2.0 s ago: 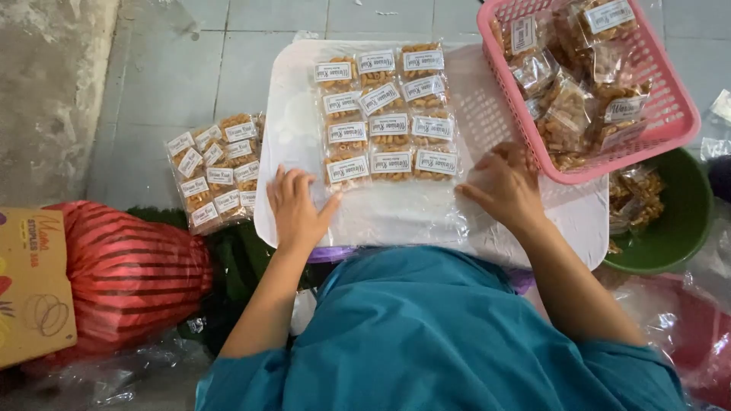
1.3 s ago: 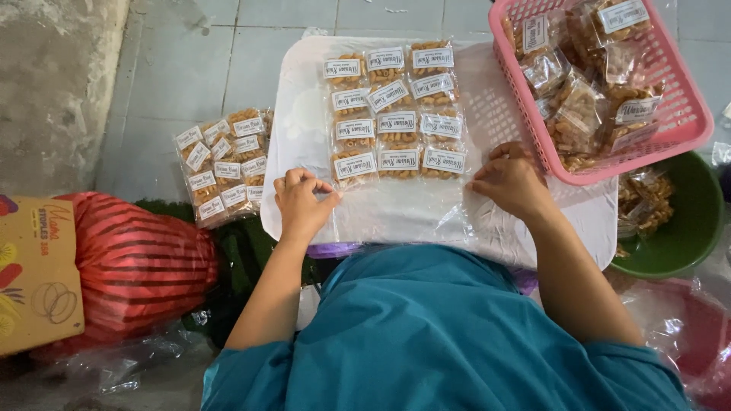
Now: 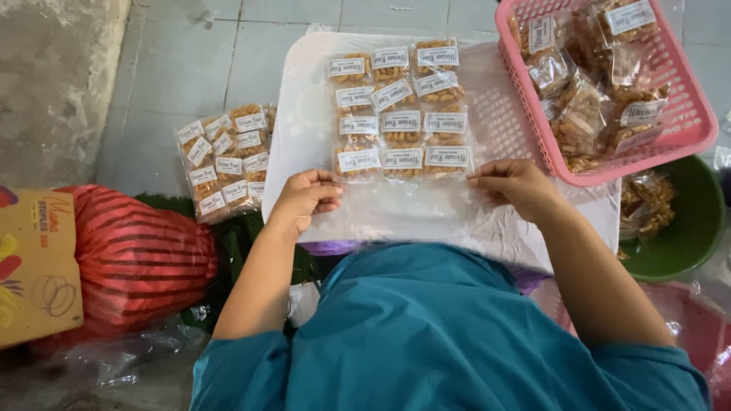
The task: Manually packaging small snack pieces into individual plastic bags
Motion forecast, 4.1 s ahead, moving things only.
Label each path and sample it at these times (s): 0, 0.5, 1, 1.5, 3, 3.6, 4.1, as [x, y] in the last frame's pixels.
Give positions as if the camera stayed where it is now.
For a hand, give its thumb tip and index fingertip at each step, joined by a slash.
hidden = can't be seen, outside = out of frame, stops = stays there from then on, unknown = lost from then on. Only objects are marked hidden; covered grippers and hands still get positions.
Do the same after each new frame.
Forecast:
large clear pack of twelve labelled snack packets: [400, 115] [399, 110] [400, 105] [400, 111] [275, 129] [221, 162] [220, 159]
left hand: [341, 191]/[337, 180] [339, 183]/[337, 176] [337, 176]/[333, 170] [336, 183]/[328, 174] [261, 150]/[257, 164] [228, 195]/[234, 203] [221, 190]/[228, 206]
right hand: [472, 183]/[473, 176] [479, 172]/[479, 167] [482, 156]/[478, 160] [479, 145]/[486, 154] [447, 198]/[452, 180] [512, 213]/[509, 197] [651, 289]/[637, 286]

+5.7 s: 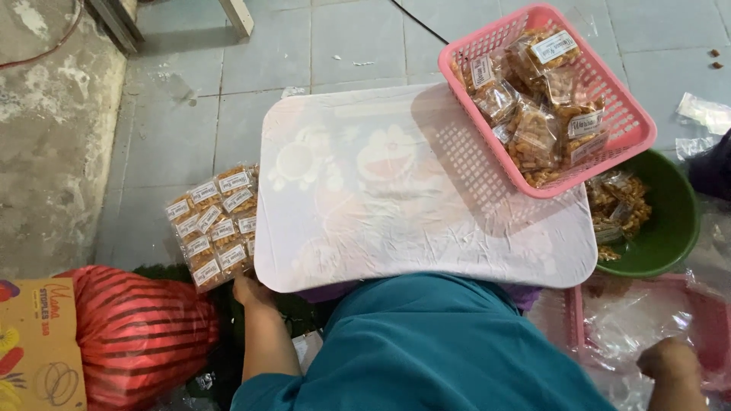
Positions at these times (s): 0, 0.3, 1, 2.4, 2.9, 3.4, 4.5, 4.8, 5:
large empty clear plastic bag: [634, 331] [640, 339] [583, 219] [379, 208] [370, 190] [357, 185] [393, 167] [392, 162] [382, 173]
left hand: [238, 265]/[249, 267] [235, 273]/[235, 276] [292, 232]/[304, 211] [277, 207]/[281, 199] [266, 218]/[270, 208] [265, 213]/[265, 199] [404, 229]/[424, 194] [359, 186]/[358, 169] [348, 184]/[350, 185]
right hand: [642, 366]/[665, 362] [665, 329]/[674, 341] [551, 241]/[547, 236] [457, 273]/[453, 253] [447, 229]/[447, 198] [421, 162]/[424, 136] [444, 181]/[451, 157] [462, 190]/[476, 165] [460, 187]/[475, 166]

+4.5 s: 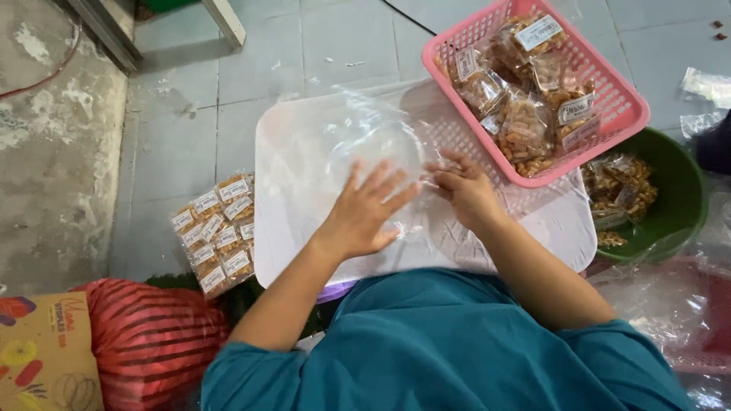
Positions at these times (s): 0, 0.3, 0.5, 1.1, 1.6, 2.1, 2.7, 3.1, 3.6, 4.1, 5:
large empty clear plastic bag: [383, 166] [380, 160] [371, 172] [367, 190] stops
small labelled snack packet: hidden hidden hidden hidden hidden hidden hidden hidden [610, 183] outside [481, 91]
left hand: [397, 227]/[414, 190] [349, 187]/[346, 169] [338, 185]/[340, 186] [381, 234]/[372, 207] [389, 208]/[367, 174] [386, 208]/[364, 174] [390, 203]/[367, 174] [391, 206]/[368, 177] [388, 211]/[367, 176] [386, 210]/[365, 175] [382, 205]/[365, 179]
right hand: [436, 176]/[442, 151] [454, 184]/[468, 158] [453, 181]/[467, 158] [627, 238]/[650, 225] [599, 322]/[614, 324] [636, 228]/[662, 217] [566, 196]/[580, 187] [572, 187]/[604, 172] [573, 194]/[582, 184] [687, 150]/[727, 125] [451, 211]/[439, 201]

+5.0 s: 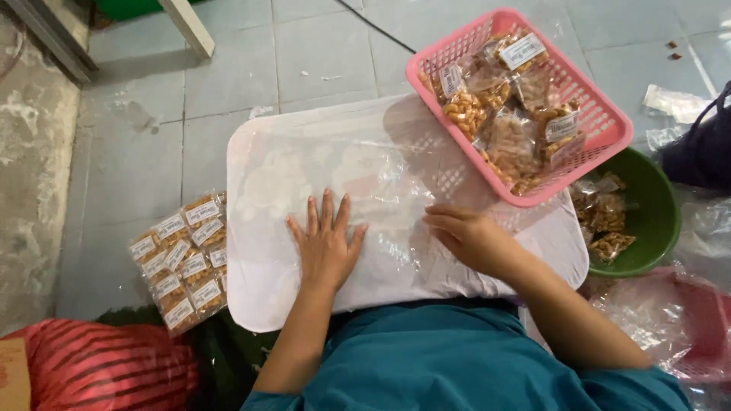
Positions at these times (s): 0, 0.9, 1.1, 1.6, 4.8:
large empty clear plastic bag: [348, 211] [334, 214] stops
small labelled snack packet: [465, 112] [465, 112] [473, 119] [430, 165] [410, 204]
left hand: [365, 228]/[347, 200] [388, 236]/[367, 195] [389, 231]/[369, 190] [404, 189]/[412, 171] [84, 396]/[37, 363]
right hand: [438, 233]/[426, 223] [468, 135]/[465, 81] [467, 140]/[469, 102] [450, 181]/[450, 185] [412, 176]/[400, 179]

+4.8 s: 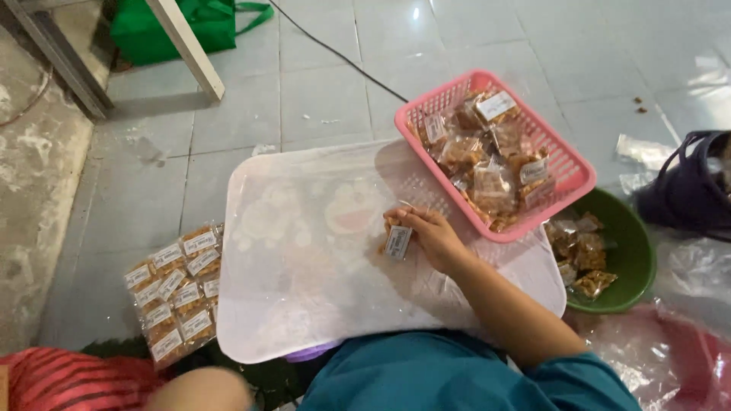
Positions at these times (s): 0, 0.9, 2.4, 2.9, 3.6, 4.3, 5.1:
small labelled snack packet: [396, 237] [394, 217] [372, 205] [382, 212] [377, 218] [386, 208] [384, 208]
left hand: outside/[22, 389] [393, 222]/[385, 205] [385, 216]/[367, 192] [377, 212]/[376, 200] [380, 212]/[374, 206] stops
right hand: [398, 212]/[388, 214] [400, 195]/[397, 196] [401, 201]/[392, 191] [382, 218]/[387, 205] [378, 239]/[380, 219] [380, 227]/[386, 215] [378, 238]/[381, 210]

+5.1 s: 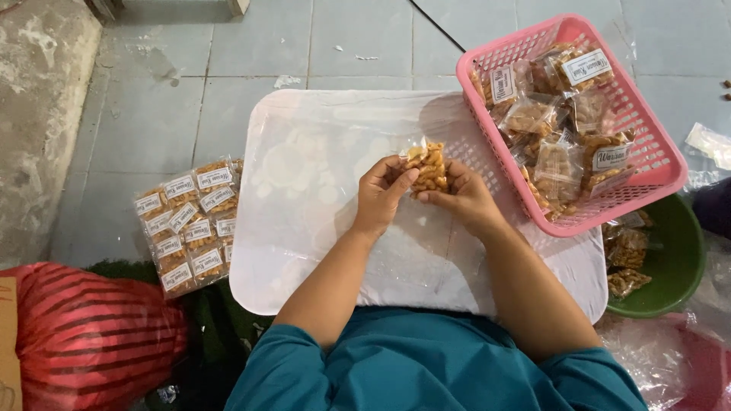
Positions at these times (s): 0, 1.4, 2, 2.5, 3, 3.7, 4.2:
small labelled snack packet: [425, 168] [426, 194] [430, 186] [421, 173] [416, 169] [421, 170] [420, 174]
left hand: [416, 172]/[410, 162] [426, 177]/[424, 175] [440, 196]/[428, 177] [431, 184]/[416, 171] [421, 171]/[412, 168] [429, 181]/[411, 164] [426, 179]/[416, 173]
right hand: [414, 200]/[421, 169] [435, 175]/[436, 170] [451, 164]/[448, 158] [429, 182]/[434, 163] [420, 189]/[426, 167] [417, 198]/[425, 169] [414, 201]/[422, 171]

